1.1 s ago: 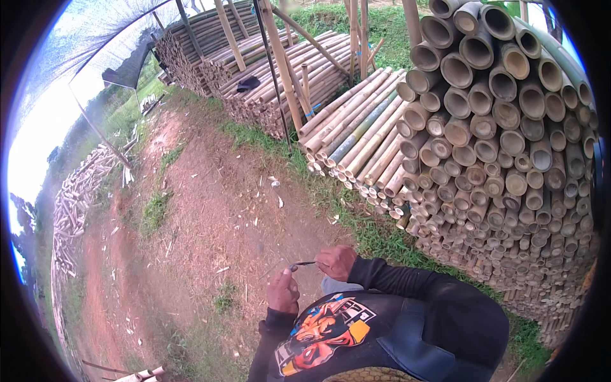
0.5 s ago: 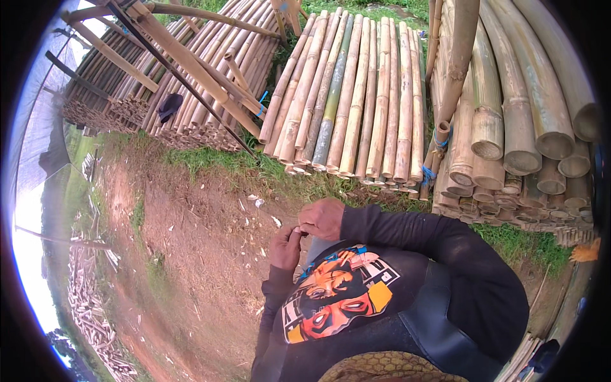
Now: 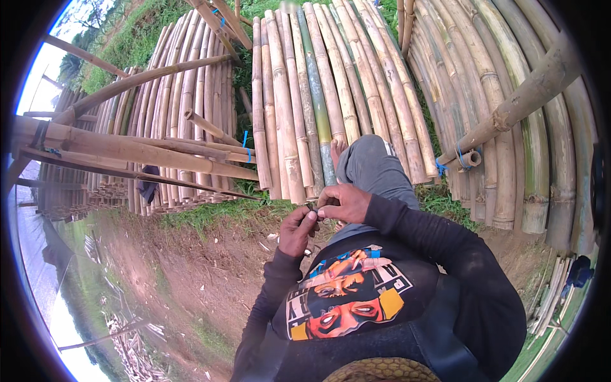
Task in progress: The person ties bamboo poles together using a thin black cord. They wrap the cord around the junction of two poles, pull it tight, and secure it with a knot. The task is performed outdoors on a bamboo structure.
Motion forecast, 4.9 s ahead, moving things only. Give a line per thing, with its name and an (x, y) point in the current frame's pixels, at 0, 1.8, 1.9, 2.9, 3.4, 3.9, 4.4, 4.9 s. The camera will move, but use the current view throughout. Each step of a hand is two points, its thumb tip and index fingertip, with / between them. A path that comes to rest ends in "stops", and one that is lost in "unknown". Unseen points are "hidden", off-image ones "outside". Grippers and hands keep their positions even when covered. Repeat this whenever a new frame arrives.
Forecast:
thin black cord: (314, 209) outside outside outside outside outside outside outside
left hand: (312, 213)/(318, 216) outside outside outside outside outside outside outside
right hand: (320, 215)/(321, 209) outside outside outside outside outside outside outside

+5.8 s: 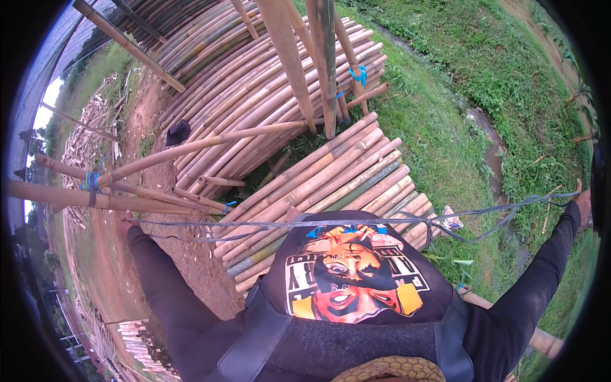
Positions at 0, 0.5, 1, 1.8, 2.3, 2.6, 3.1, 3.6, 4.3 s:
thin black cord: (363, 222) (329, 184) (360, 91) (336, 38) (322, 17) (332, 21) (339, 33) (248, 25) (301, 16)
short thick bamboo pole: (325, 62) (325, 62) (325, 62) (330, 18) (317, 17) (313, 4) outside stops
left hand: (126, 213)/(125, 219) (273, 131)/(269, 124) (293, 48)/(268, 28) outside outside outside outside (221, 38)/(228, 44) (325, 17)/(328, 21)
right hand: (581, 180)/(592, 187) (478, 136)/(483, 112) (433, 68)/(418, 66) outside outside outside outside outside (337, 42)/(330, 48)

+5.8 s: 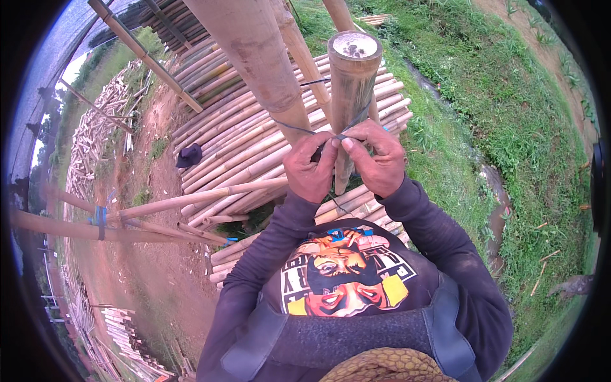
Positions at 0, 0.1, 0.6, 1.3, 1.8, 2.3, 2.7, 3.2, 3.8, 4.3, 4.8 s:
thin black cord: (329, 135) (308, 133) (294, 131) (291, 130) (298, 134) (298, 151) (297, 149) (318, 149) (315, 151) (282, 136) (296, 146)
left hand: (335, 143)/(331, 136) (330, 144)/(329, 138) (327, 152)/(322, 147) (301, 140)/(298, 132) (306, 141)/(302, 133) (291, 150)/(293, 147) (297, 151)/(300, 150) (307, 141)/(312, 141) (306, 154)/(311, 156) (255, 158)/(263, 158) (273, 166)/(282, 165)
right hand: (348, 144)/(344, 137) (346, 139)/(341, 130) (312, 148)/(308, 143) (304, 136)/(302, 132) (310, 132)/(309, 129) (310, 150)/(307, 143) (311, 160)/(307, 150) (330, 159)/(331, 155) (340, 180)/(337, 172) (323, 159)/(319, 152) (290, 159)/(283, 166)

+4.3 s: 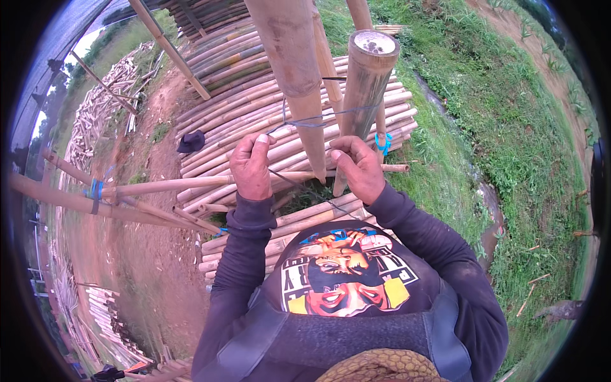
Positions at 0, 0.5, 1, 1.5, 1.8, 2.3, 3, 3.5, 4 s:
thin black cord: (296, 123) (309, 134) (319, 125) (297, 131) (304, 117) (317, 122) (328, 126) (328, 120) (315, 128)
short thick bamboo pole: (363, 100) (363, 100) (363, 100) (363, 100) (363, 100) (363, 100) (363, 100) (355, 98) (327, 84)
left hand: (267, 141)/(275, 142) (284, 151)/(293, 152) (300, 128)/(302, 134) (275, 58)/(278, 67) (290, 120)/(292, 125) (308, 116)/(305, 124) (322, 114)/(304, 124) (317, 111)/(298, 123) (323, 104)/(306, 115)
right hand: (334, 151)/(330, 144) (302, 146)/(295, 152) (302, 152)/(296, 149) (264, 176)/(260, 171) (273, 173)/(266, 167) (253, 195)/(249, 187) (322, 177)/(321, 167) (376, 32)/(338, 37) (361, 38)/(325, 46)

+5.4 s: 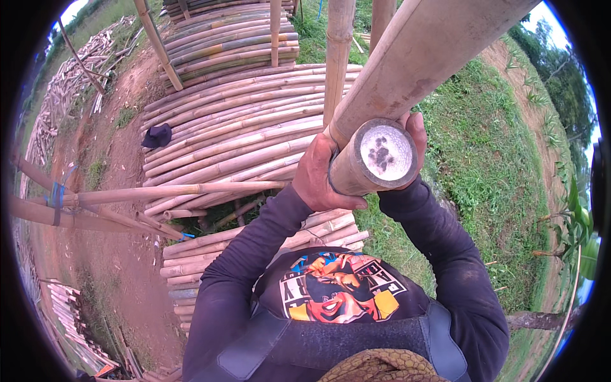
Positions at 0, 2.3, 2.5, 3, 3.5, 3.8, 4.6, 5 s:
thin black cord: hidden (336, 107) (320, 114) (356, 115) (390, 117) (409, 119) (347, 156) (334, 173)
short thick bamboo pole: (365, 164) (325, 143) (334, 152) (350, 167) (364, 181) (396, 134) (390, 164) (390, 164)
left hand: (361, 209)/(341, 142) (421, 170)/(416, 157) (415, 164)/(412, 155) (403, 156)/(422, 149) (426, 111)/(426, 91) (426, 172)/(429, 162) (391, 166)/(391, 121) (379, 116)/(330, 41)
right hand: (421, 111)/(374, 86) (381, 80)/(356, 79) (381, 76)/(356, 72) (402, 92)/(385, 83) (399, 93)/(385, 91) (443, 115)/(414, 108) (376, 104)/(370, 111) (370, 114)/(357, 110)

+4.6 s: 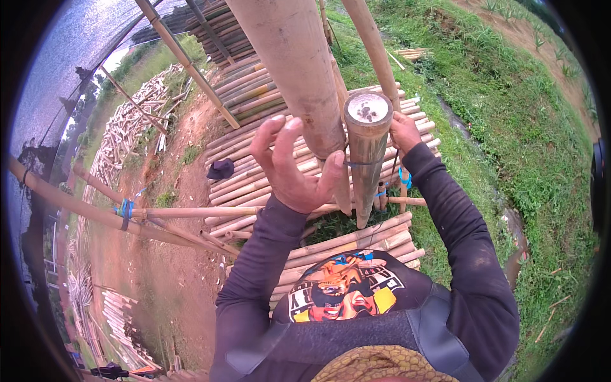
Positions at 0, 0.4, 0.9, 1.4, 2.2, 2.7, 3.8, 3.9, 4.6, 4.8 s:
thin black cord: (363, 163) (345, 177) (337, 187) (362, 191) (401, 199) (358, 214) (342, 157) (330, 157) (346, 145) (345, 151)
short thick bamboo pole: (367, 153) (367, 153) (367, 153) (367, 153) (329, 183) (339, 185) (354, 163) stops
left hand: (341, 151)/(291, 116) (307, 116)/(293, 75) (306, 76)/(357, 65) (302, 131)/(311, 60) (357, 155)/(367, 130) (351, 156)/(373, 131) (304, 146)/(304, 146) (296, 126)/(293, 127) (348, 96)/(349, 93) (349, 102)/(348, 99)
right hand: (378, 112)/(376, 120) (367, 121)/(356, 120) (370, 137)/(361, 137) (380, 145)/(375, 150) (410, 216)/(405, 213) (356, 243)/(348, 234) (312, 142)/(307, 137) (306, 143)/(309, 129) (364, 119)/(355, 108) (364, 123)/(354, 116)

